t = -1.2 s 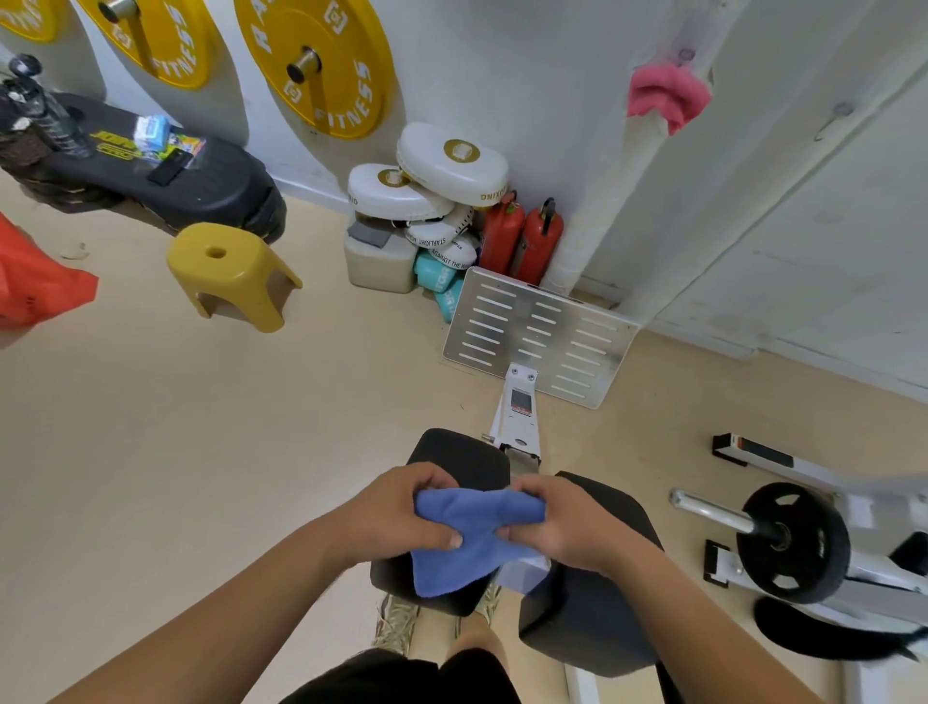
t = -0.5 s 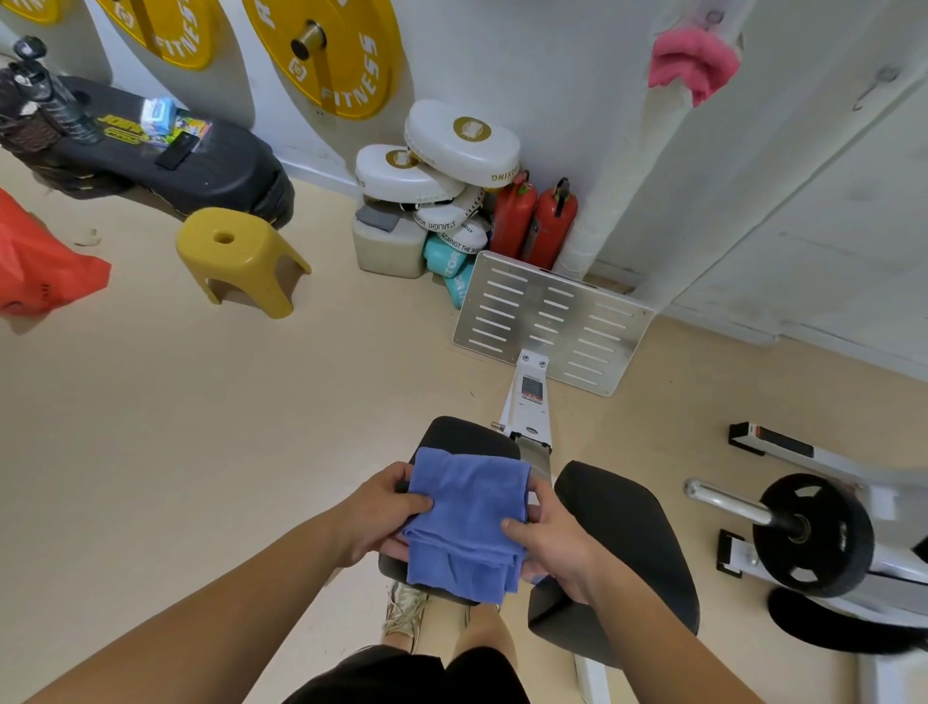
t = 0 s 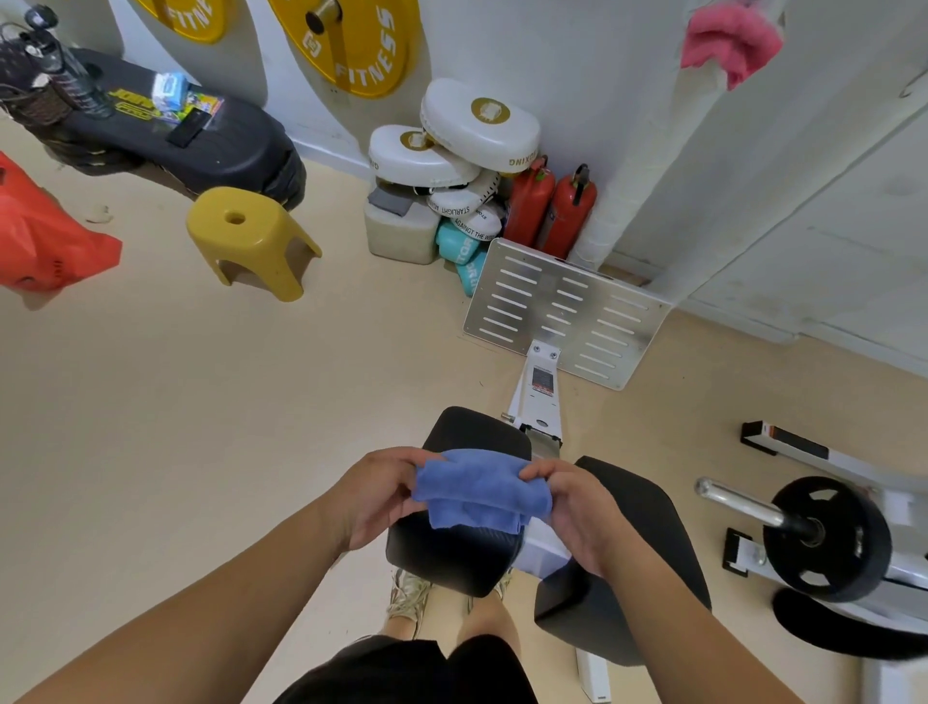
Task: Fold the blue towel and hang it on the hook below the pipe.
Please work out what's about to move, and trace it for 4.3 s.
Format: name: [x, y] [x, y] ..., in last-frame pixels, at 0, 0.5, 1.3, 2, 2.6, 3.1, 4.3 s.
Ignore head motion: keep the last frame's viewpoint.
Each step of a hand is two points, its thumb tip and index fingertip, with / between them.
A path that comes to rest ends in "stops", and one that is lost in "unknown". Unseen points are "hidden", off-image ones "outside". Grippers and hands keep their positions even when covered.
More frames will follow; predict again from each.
blue towel: [480, 489] [468, 505] [390, 594] [45, 438] [168, 116] outside outside
left hand: [425, 479]/[451, 471] [445, 508]/[424, 460] [334, 600]/[333, 557] outside/[7, 411] [136, 104]/[139, 48] outside [914, 50]/[927, 35]
right hand: [528, 481]/[514, 482] [491, 518]/[508, 502] [430, 654]/[459, 549] [85, 455]/[86, 404] [231, 142]/[214, 86] outside outside

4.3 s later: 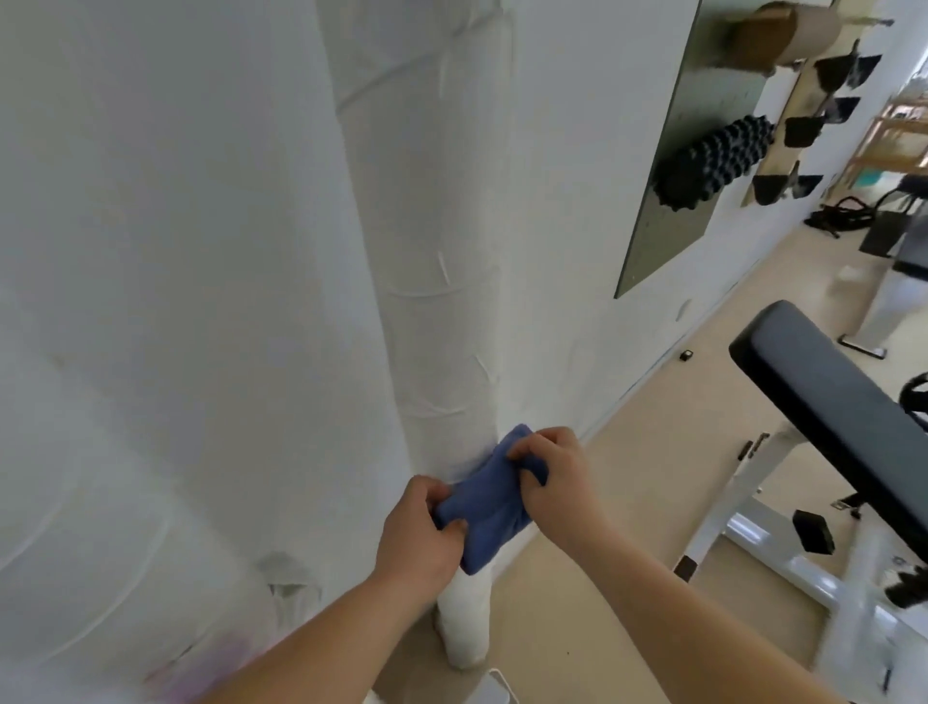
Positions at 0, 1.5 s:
left hand: [458, 518]/[453, 504] [479, 511]/[478, 523]
right hand: [524, 470]/[503, 461] [504, 492]/[498, 484]

